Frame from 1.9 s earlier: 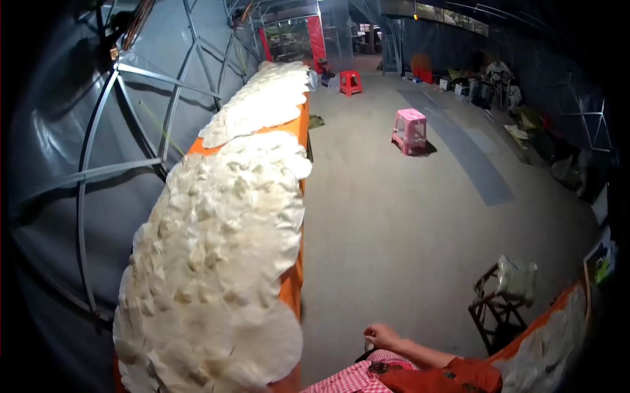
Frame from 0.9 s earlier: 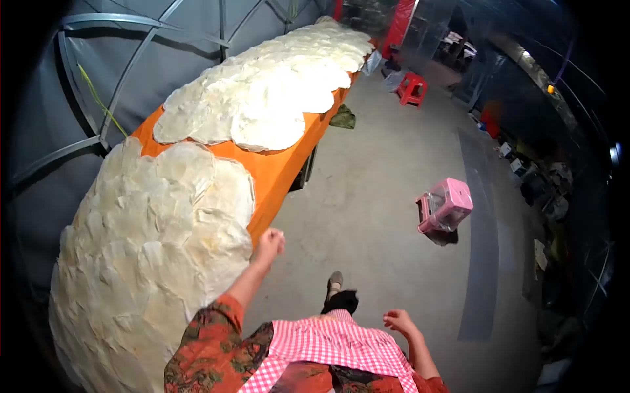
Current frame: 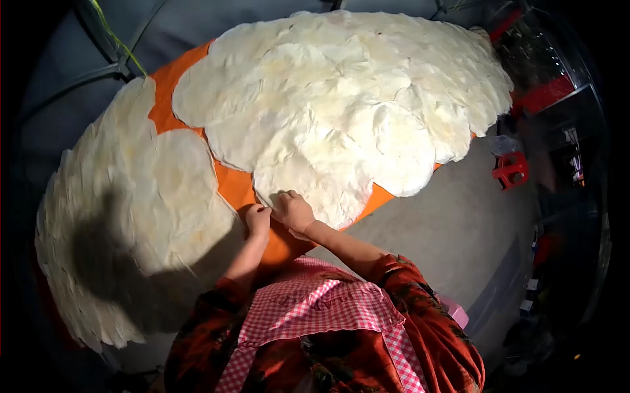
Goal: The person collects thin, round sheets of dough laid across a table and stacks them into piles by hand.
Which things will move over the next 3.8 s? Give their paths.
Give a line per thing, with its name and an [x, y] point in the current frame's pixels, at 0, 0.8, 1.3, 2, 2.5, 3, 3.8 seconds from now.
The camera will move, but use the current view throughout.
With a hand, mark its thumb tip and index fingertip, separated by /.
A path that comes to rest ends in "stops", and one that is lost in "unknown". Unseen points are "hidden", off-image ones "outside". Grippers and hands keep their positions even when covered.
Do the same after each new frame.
round dough sheet bunch: [313, 182] [398, 92] [363, 179] [336, 124] [227, 0] [190, 36] [189, 48]
left hand: [269, 210]/[268, 211] [317, 222]/[315, 209] [365, 217]/[367, 209] [299, 158]/[300, 153] [225, 130]/[225, 129] [229, 85]/[239, 80] [224, 121]/[227, 119]
right hand: [275, 212]/[280, 196] [423, 105]/[416, 98] [384, 212]/[383, 207] [357, 75]/[348, 69] [236, 22]/[235, 20] [212, 21]/[203, 21] [223, 63]/[211, 65]

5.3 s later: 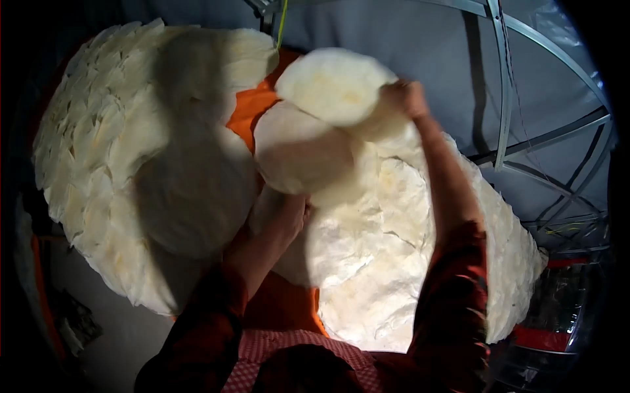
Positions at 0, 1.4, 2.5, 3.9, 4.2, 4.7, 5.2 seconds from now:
round dough sheet bunch: [337, 86] [312, 173] [346, 210] [412, 154] [521, 138] [365, 271] [399, 310]
thin round dough sheet: [303, 150] [294, 219] hidden hidden hidden hidden hidden
translucent round dough sheet: hidden hidden hidden hidden [302, 271] [301, 296] [264, 266]
left hand: [313, 191]/[310, 198] [299, 235]/[303, 233] [266, 250]/[260, 252] [268, 270]/[265, 260] [265, 311]/[268, 300] [275, 334]/[275, 327] [216, 323]/[213, 318]
right hand: [385, 93]/[385, 93] [322, 230]/[323, 226] [342, 270]/[337, 258] [467, 151]/[463, 149] [570, 125]/[565, 115] [360, 315]/[361, 307] [391, 351]/[392, 347]

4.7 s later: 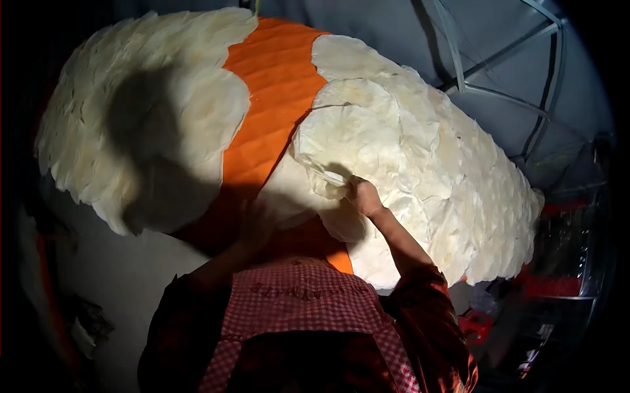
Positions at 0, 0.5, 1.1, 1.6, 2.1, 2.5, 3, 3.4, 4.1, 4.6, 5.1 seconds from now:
round dough sheet bunch: [345, 142] [377, 150] [347, 219] [338, 224] [336, 224] [366, 227] [343, 226] [343, 227] [340, 225] [393, 180] [352, 209]
translucent round dough sheet: [295, 195] [259, 168] stops
round white dough sheet: hidden hidden hidden hidden hidden [335, 269] hidden hidden hidden [340, 247] [325, 256]
left hand: [272, 219]/[272, 208] [216, 219]/[213, 218] [282, 224]/[313, 226] [288, 246]/[292, 247] [301, 261]/[304, 260] [307, 264]/[307, 260] [307, 263]/[307, 256] [309, 261]/[309, 257] [308, 262]/[310, 257] [304, 256]/[308, 256] [303, 260]/[304, 268]
right hand: [350, 190]/[350, 181] [386, 210]/[385, 201] [339, 281]/[338, 265] [329, 269]/[330, 262] [329, 269]/[329, 264] [361, 264]/[359, 261] [322, 269]/[323, 267] [320, 270]/[320, 264] [322, 271]/[323, 261] [430, 210]/[427, 204] [355, 247]/[355, 234]

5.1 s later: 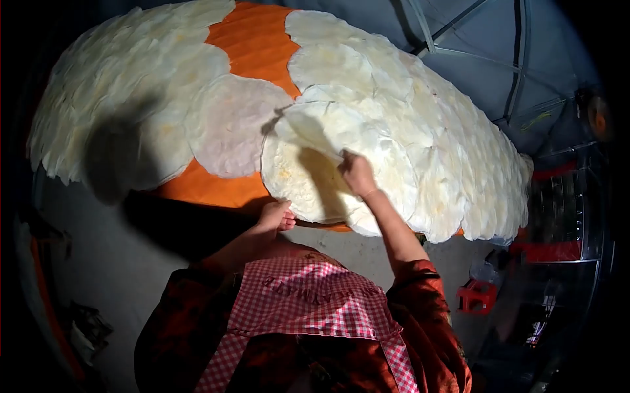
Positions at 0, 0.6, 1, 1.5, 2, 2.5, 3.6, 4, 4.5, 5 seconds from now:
round dough sheet bunch: [330, 133] [321, 160] [320, 162] [351, 88] [327, 146] [327, 150] [327, 150] [322, 155] [318, 162] [319, 150]
round white dough sheet: hidden hidden hidden [318, 162] [304, 196] [303, 195] [306, 199] [300, 198] hidden hidden
left hand: [288, 200]/[290, 211] [290, 190]/[292, 197] [290, 192]/[289, 193] [285, 194]/[284, 197] [294, 200]/[294, 207] [291, 202]/[286, 197] [296, 208]/[292, 207] [298, 214]/[292, 204] [299, 212]/[292, 206] [294, 205]/[294, 200]
right hand: [338, 172]/[336, 159] [299, 210]/[301, 190] [307, 199]/[307, 193] [376, 139]/[367, 127] [313, 194]/[313, 187] [316, 192]/[314, 186] [316, 190]/[314, 183] [316, 191]/[312, 187] [303, 221]/[302, 200] [328, 177]/[321, 170]

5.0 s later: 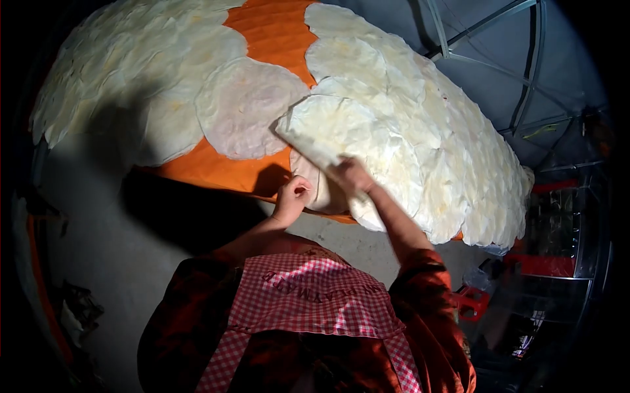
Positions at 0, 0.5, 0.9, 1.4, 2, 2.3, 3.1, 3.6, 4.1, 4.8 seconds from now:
round dough sheet bunch: [333, 140] [321, 5] [261, 85] [265, 85] [259, 98] [257, 102] [259, 104] [254, 103] [252, 107] [245, 87]
translucent round dough sheet: [250, 107] [250, 108] [234, 125] [242, 141] hidden hidden hidden hidden hidden hidden
left hand: [304, 191]/[304, 186] [226, 151]/[216, 148] [218, 144]/[214, 146] [216, 89]/[224, 90] [222, 105]/[206, 100] [212, 114]/[198, 101] [207, 102]/[202, 98] [209, 146]/[203, 144] [213, 143]/[216, 140] [206, 128]/[213, 128]
right hand: [339, 167]/[333, 159] [346, 42]/[344, 32] [260, 124]/[255, 106] [251, 127]/[243, 110] [233, 135]/[226, 116] [227, 138]/[215, 124] [226, 146]/[219, 127] [225, 150]/[226, 129] [225, 151]/[225, 143] [229, 116]/[233, 115]

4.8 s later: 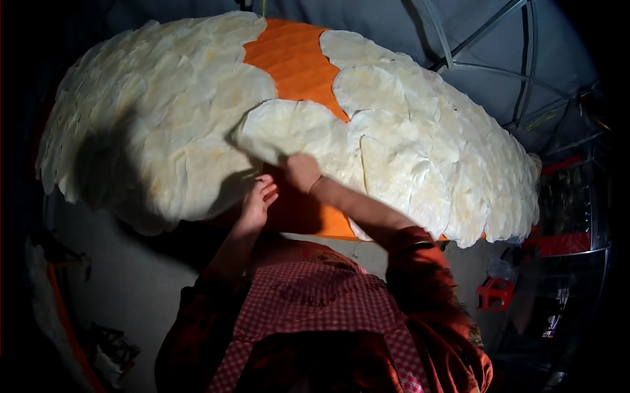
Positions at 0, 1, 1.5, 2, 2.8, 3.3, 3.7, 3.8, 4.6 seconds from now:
round dough sheet bunch: [293, 135] [293, 147] [294, 147] [297, 149] stops
folded round dough sheet: [399, 182] [399, 182] [399, 182] [399, 182] [399, 182] [399, 182] [399, 181] [400, 180] [471, 151]
thin round dough sheet: hidden hidden hidden hidden [292, 150] [179, 144] [180, 166] stops
left hand: [261, 180]/[266, 178] [257, 179]/[258, 176] [259, 179]/[262, 179] [265, 181]/[252, 179] [266, 173]/[261, 176] [137, 168]/[134, 167] [271, 194]/[273, 190] [305, 203]/[307, 201] [368, 185]/[369, 190]
right hand: [286, 168]/[289, 165] [335, 166]/[343, 146] [298, 189]/[296, 182] [305, 198]/[306, 182] [348, 158]/[354, 147] [389, 204]/[398, 198] [384, 213]/[386, 210] [386, 212]/[386, 210] [460, 152]/[460, 148]

